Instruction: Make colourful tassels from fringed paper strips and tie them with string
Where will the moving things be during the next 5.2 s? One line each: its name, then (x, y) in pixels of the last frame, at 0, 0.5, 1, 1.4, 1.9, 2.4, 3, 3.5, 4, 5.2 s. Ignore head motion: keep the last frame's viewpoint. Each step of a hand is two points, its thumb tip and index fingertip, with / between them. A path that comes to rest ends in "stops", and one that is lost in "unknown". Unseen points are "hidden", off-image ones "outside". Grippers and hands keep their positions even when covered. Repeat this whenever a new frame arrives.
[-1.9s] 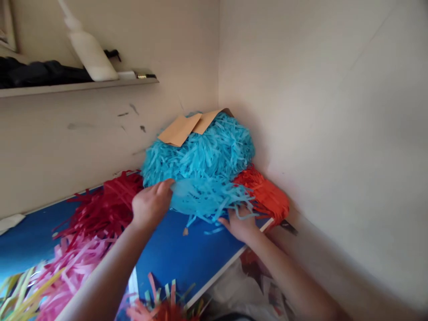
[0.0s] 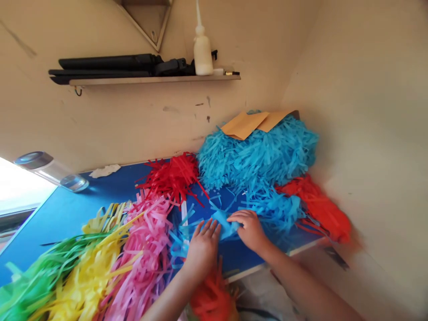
light blue fringed paper sheet (tassel): (219, 225) (208, 220) (214, 227) (215, 230) (215, 230) (217, 227) stops
left hand: (214, 242)/(221, 226) (202, 233)/(209, 221) (212, 244)/(222, 233) (206, 237)/(207, 236) (204, 229)/(201, 232) (205, 228)/(206, 223) (210, 234)/(211, 234) (203, 229)/(203, 234) (204, 227)/(201, 232) (202, 230)/(204, 233)
right hand: (241, 227)/(227, 219) (207, 229)/(198, 223) (230, 245)/(221, 235) (227, 228)/(229, 231) (224, 222)/(229, 225) (230, 216)/(232, 214) (225, 227)/(224, 229) (225, 220)/(229, 224) (224, 216)/(229, 217) (227, 221)/(229, 222)

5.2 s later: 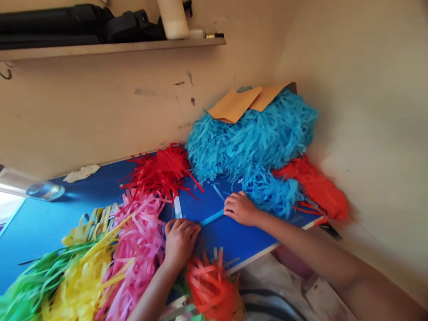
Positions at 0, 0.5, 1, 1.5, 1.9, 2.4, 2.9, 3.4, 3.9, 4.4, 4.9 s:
light blue fringed paper sheet (tassel): (211, 218) (211, 219) (207, 219) (206, 217) (210, 220) (211, 220) (207, 220) (205, 223) (212, 243) (204, 243) (196, 252)
left hand: (198, 226)/(200, 227) (199, 222)/(196, 228) (199, 223)/(206, 224) (202, 221)/(205, 224) (198, 226)/(199, 229) (200, 223)/(199, 227) (203, 227)/(211, 224) (199, 225)/(206, 223) (200, 224)/(203, 223) (187, 228)/(187, 225) (193, 219)/(192, 222)
right hand: (224, 212)/(226, 213) (223, 209)/(227, 211) (214, 218)/(217, 219) (212, 215)/(214, 217) (221, 214)/(223, 214) (222, 212)/(224, 212) (213, 218)/(214, 220) (206, 220)/(209, 225) (204, 223)/(207, 219) (202, 204)/(202, 205) (211, 192)/(210, 194)

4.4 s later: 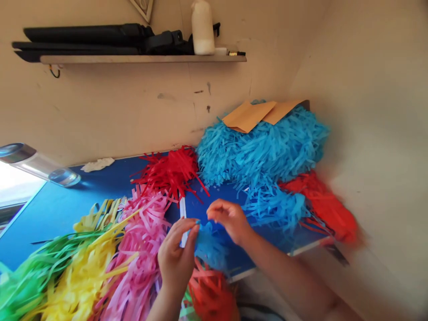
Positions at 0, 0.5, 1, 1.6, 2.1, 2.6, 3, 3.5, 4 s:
light blue fringed paper sheet (tassel): (209, 245) (201, 254) (208, 254) (213, 257) (216, 259) (215, 262) (216, 258) (214, 260) (222, 263)
left hand: (194, 229)/(195, 226) (200, 220)/(198, 224) (209, 225)/(208, 226) (212, 233)/(214, 235) (215, 236)/(214, 238) (221, 240)/(218, 239) (220, 239)/(220, 240) (219, 244)/(216, 245) (255, 267)/(245, 279)
right hand: (210, 207)/(209, 209) (217, 197)/(215, 199) (213, 224)/(209, 220) (218, 228)/(215, 232) (221, 233)/(216, 235) (222, 234)/(222, 238) (223, 234)/(222, 239) (254, 285)/(257, 294) (288, 270)/(284, 267)

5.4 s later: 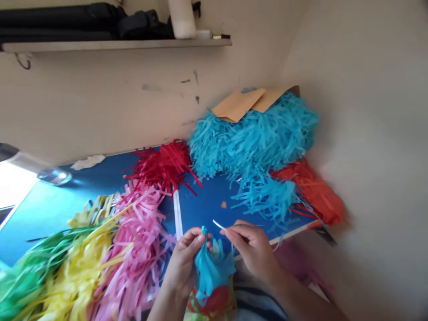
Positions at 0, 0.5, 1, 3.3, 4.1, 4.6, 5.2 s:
light blue fringed paper sheet (tassel): (213, 265) (211, 268) (210, 272) (208, 251) stops
red fringed paper sheet: hidden hidden hidden (169, 155) (168, 174) (154, 191) (127, 225)
white string: (219, 226) (208, 236) (213, 239) hidden hidden hidden hidden
right hand: (225, 232)/(219, 241) (214, 236)/(211, 246) (217, 239)/(214, 251) (249, 182)/(248, 179) (194, 171)/(189, 171) (195, 156)/(193, 158) (138, 203)/(139, 189)

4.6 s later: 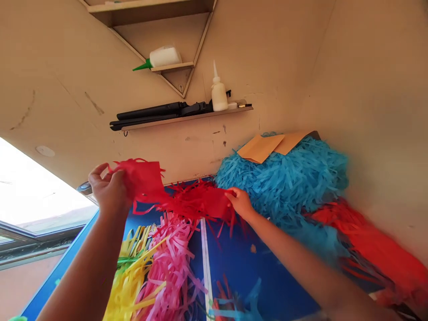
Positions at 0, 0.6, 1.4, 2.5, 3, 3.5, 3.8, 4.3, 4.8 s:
red fringed paper sheet: (194, 226) (176, 257) (238, 260) (235, 232) (231, 255) (238, 252) (241, 259) (237, 259) (237, 261)
red fringed paper sheet: hidden (183, 227) (207, 210) (200, 195) stops
right hand: (225, 192)/(223, 193) (185, 236)/(185, 223) (245, 244)/(247, 242) unknown

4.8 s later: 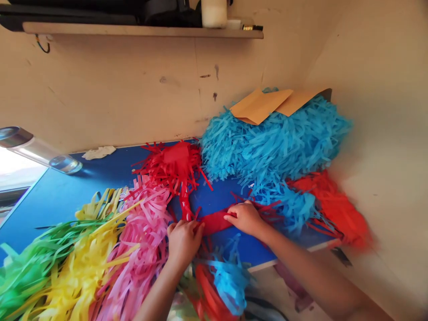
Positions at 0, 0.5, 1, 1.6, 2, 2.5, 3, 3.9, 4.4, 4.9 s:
left hand: (201, 223)/(199, 229) (201, 222)/(197, 226) (209, 229)/(212, 226) (211, 229)/(214, 226) (205, 227)/(208, 227) (204, 230)/(208, 230) (204, 221)/(200, 228) (211, 225)/(212, 222) (201, 227)/(209, 225) (203, 221)/(202, 226)
right hand: (224, 216)/(228, 219) (225, 215)/(229, 217) (230, 211)/(233, 203) (226, 218)/(228, 221) (228, 218)/(229, 218) (229, 217)/(229, 220) (228, 212)/(235, 216) (220, 216)/(223, 219) (227, 216)/(225, 217) (230, 212)/(232, 214)

